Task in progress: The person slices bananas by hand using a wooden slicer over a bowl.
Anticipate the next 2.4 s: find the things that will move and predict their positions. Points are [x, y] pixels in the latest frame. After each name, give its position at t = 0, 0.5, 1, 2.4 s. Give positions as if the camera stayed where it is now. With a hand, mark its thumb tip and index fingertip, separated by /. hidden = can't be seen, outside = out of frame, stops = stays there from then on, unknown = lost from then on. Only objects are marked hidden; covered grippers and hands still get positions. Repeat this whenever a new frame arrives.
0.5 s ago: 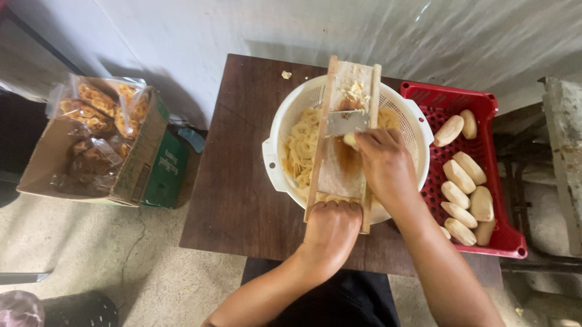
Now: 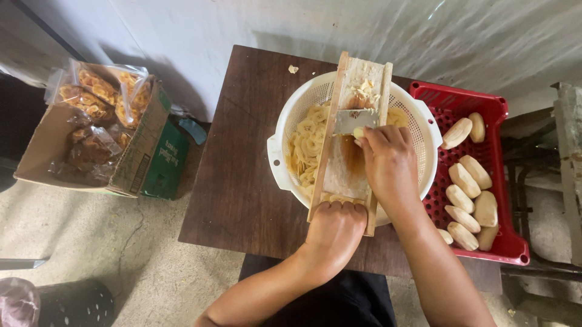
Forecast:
small peeled banana piece: [359, 133] [361, 135] [359, 134] [359, 148]
right hand: [363, 141]/[365, 131] [361, 146]/[365, 132] [361, 142]/[360, 127] [360, 155]/[364, 146]

